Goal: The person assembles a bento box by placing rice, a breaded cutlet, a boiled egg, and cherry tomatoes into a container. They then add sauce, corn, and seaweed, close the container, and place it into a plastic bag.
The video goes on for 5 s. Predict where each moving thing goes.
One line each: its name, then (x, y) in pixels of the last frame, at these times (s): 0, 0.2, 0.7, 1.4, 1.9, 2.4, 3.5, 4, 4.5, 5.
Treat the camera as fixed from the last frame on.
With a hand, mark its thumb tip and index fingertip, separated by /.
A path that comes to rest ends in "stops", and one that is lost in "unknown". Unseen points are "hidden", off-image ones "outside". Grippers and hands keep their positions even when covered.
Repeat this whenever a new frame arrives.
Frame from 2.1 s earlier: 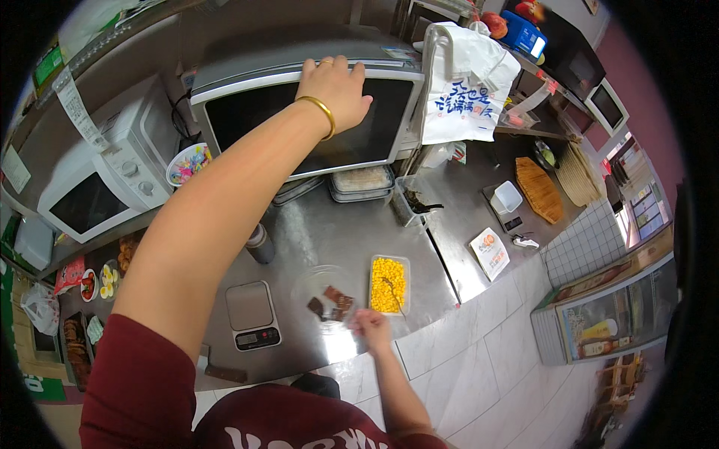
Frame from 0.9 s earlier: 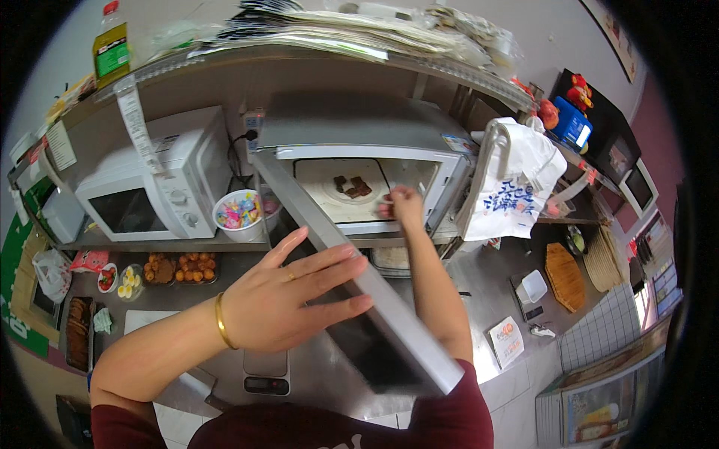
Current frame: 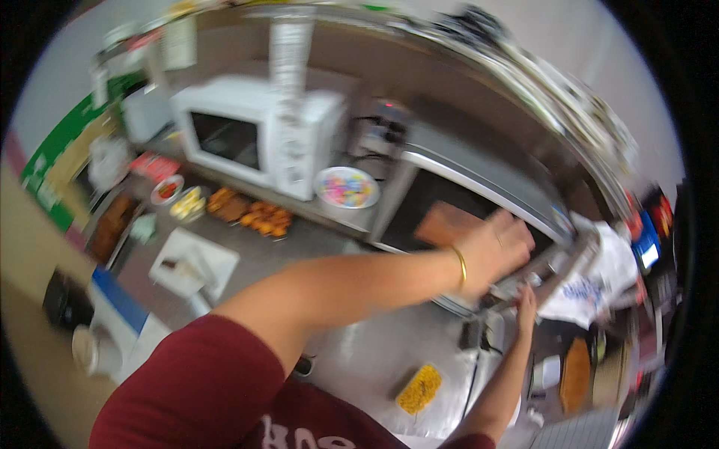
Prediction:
cleaver with wooden handle: (210, 323) (210, 323) (210, 323) (227, 321) (218, 322) stops
metal tongs: (198, 269) (198, 269) (198, 269) (198, 269) (201, 260) (202, 220) stops
tray of fried balls and cutlets: (266, 219) (266, 219) (266, 219) (266, 219) (266, 219) (266, 219) (275, 229) (282, 228) (270, 220) (270, 220)
left hand: (495, 287)/(524, 251) (394, 362)/(423, 352) (194, 343)/(196, 320) (141, 300)/(146, 286) (126, 307)/(127, 293) (124, 297)/(126, 285) (144, 271)/(151, 262) (154, 282)/(162, 274) (145, 282)/(151, 274) (143, 282)/(148, 273)
right hand: (528, 285)/(519, 287) (496, 325)/(487, 326) (379, 339)/(374, 342) (231, 352)/(240, 342) (210, 275)/(213, 257) (212, 238)/(218, 220) (305, 238)/(310, 237) (278, 252)/(276, 255) (317, 236)/(326, 240) (319, 230)/(331, 229)

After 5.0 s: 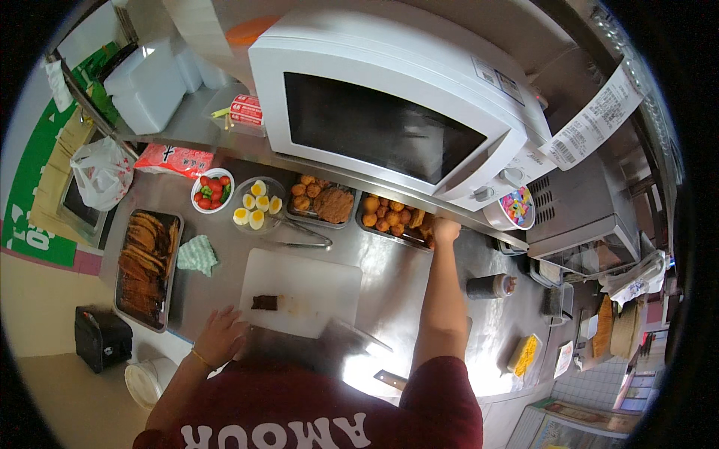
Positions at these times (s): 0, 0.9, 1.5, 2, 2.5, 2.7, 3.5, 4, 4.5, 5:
cleaver with wooden handle: (355, 349) (355, 349) (361, 343) (328, 320) (324, 318) (329, 313) (330, 303) (347, 328) (342, 346) (339, 352)
golden breaded cutlet: (422, 222) (325, 298) stops
left hand: (241, 340)/(245, 326) (231, 341)/(235, 329) (257, 311)/(264, 300) (339, 262)/(342, 259) (326, 265)/(328, 254) (328, 251)/(330, 237) (338, 244)/(338, 229) (304, 246)/(308, 225) (267, 295)/(270, 283) (425, 374)/(447, 367)
right hand: (434, 214)/(445, 211) (339, 287)/(339, 276) (386, 381)/(395, 355) (342, 356)/(348, 351) (337, 345)/(344, 342) (342, 346)/(349, 342) (355, 338)/(362, 335) (366, 365)/(372, 352) (385, 367)/(394, 356) (496, 367)/(493, 364)

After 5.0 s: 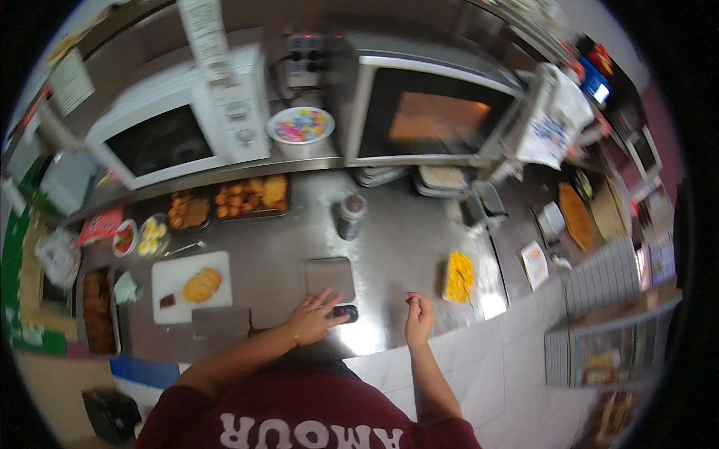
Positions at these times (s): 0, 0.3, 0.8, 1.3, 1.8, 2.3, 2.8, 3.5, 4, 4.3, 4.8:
digital kitchen scale: (331, 287) (321, 263) (296, 253) (304, 249) stops
white microwave door: (160, 139) (160, 139) (160, 139) (160, 139) (156, 143) (164, 141) (110, 228) (143, 195) (157, 155) stops
black bento box with rice: hidden hidden hidden hidden hidden hidden (178, 124) (314, 296) (348, 313) (347, 314) (351, 319)
clear plastic lid: hidden hidden hidden hidden hidden hidden (182, 121) (321, 293) (349, 311) stops
left hand: (328, 331)/(348, 317) (319, 297)/(335, 288) (288, 273)/(294, 254) (201, 238)/(198, 225) (209, 105)/(193, 106) (221, 133)/(213, 139) (101, 309)/(105, 295) (152, 249)/(154, 233) (303, 306)/(305, 299) (310, 307)/(309, 302) (349, 301)/(363, 285)
right hand: (414, 299)/(409, 297) (353, 276)/(347, 275) (280, 219)/(274, 219) (319, 282)/(318, 261) (313, 292)/(319, 265) (288, 252)/(288, 234) (188, 133)/(189, 136) (367, 277)/(362, 270) (384, 291)/(385, 283) (368, 343)/(373, 312) (377, 335)/(379, 310)

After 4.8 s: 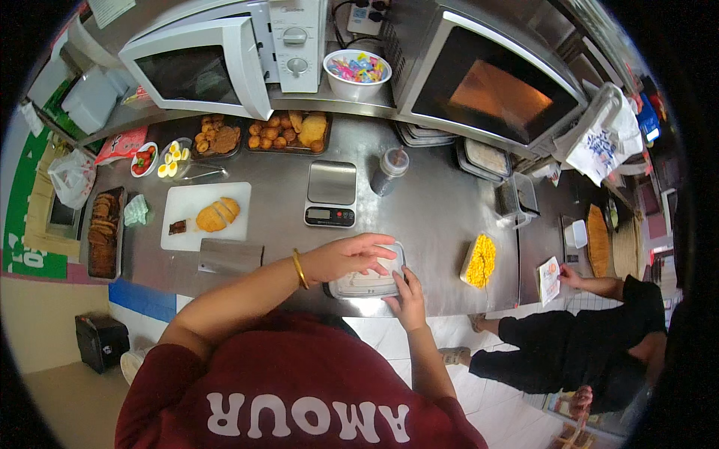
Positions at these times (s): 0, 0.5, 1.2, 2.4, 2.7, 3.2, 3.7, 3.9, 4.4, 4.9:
cleaver with wooden handle: (231, 257) (231, 257) (222, 263) (249, 243) (322, 295) (356, 296) (368, 301) (316, 255) (244, 220) (231, 216)
golden breaded cutlet: (218, 214) (218, 214) (218, 214) (241, 231) (320, 276) (346, 269) stops
clear plastic lid: (367, 269) (438, 232) (435, 226) stops
left hand: (375, 255)/(392, 241) (261, 261)/(269, 260) (192, 202)/(196, 186) (225, 249)/(243, 202) (301, 296)/(325, 244) (328, 288)/(348, 236) (307, 270)/(310, 232) (252, 271)/(246, 242) (160, 247)/(154, 228) (134, 175)/(130, 163)
right hand: (387, 299)/(396, 274) (445, 261)/(435, 273) (271, 295)/(263, 279) (236, 276)/(240, 276) (310, 326)/(311, 329) (345, 330)/(347, 332) (357, 340)/(358, 343) (315, 300)/(317, 298) (257, 262)/(252, 245) (181, 190)/(177, 178)

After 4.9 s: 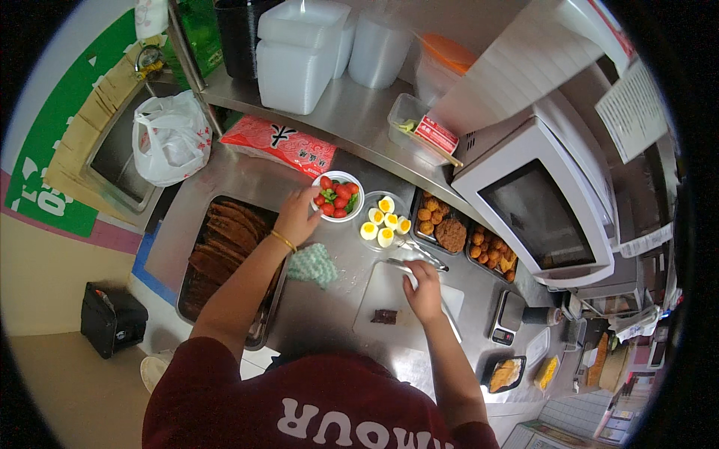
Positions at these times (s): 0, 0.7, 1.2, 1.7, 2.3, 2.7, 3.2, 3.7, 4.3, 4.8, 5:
boiled egg half: (385, 237) (385, 238) (379, 244) (487, 375) (512, 378) (515, 383) stops
cherry tomato: (319, 200) (318, 203) (334, 235) (399, 312) (473, 364) (510, 363) (498, 366) stops
left hand: (319, 213)/(320, 192) (319, 214)/(324, 201) (327, 240)/(338, 226) (391, 313)/(398, 300) (464, 365)/(468, 352) (500, 365)/(503, 356) (488, 365)/(493, 359) (485, 355)/(490, 348) (333, 253)/(333, 244) (315, 195)/(311, 188) (313, 197)/(313, 188)
right hand: (408, 279)/(407, 264) (375, 246)/(385, 229) (374, 253)/(382, 238) (476, 375)/(487, 370) (505, 376)/(513, 374) (510, 387)/(515, 385) (486, 418)/(488, 414) (494, 409)/(497, 405) (468, 376)/(470, 370) (462, 388)/(464, 380) (460, 385)/(462, 379)

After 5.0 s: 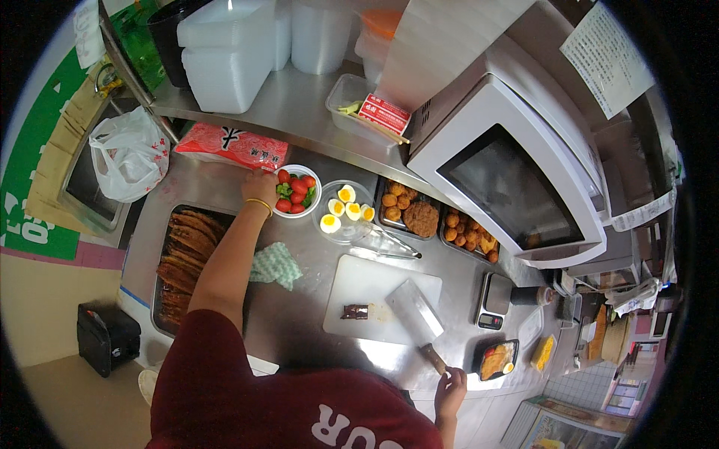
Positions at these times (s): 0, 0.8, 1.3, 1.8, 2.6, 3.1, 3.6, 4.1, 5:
small broccoli floret: (282, 189) (452, 374) (494, 389) (499, 372) stops
green checked cloth: (275, 265) (275, 265) (275, 265) (275, 265) (275, 265) (278, 250) (298, 304) (273, 229) (413, 360)
left hand: (275, 193)/(274, 185) (437, 373)/(448, 365) (450, 365)/(460, 355) (433, 360)/(440, 350) (357, 344)/(358, 330) (301, 263)/(299, 244) (313, 338)/(324, 318) (296, 241)/(281, 221) (400, 387)/(419, 375)
right hand: (447, 376)/(448, 370) (435, 366)/(438, 355) (485, 388)/(492, 383) (496, 378)/(494, 372) (501, 369)/(501, 362) (435, 403)/(429, 397) (399, 431)/(394, 425) outside/(396, 444) outside

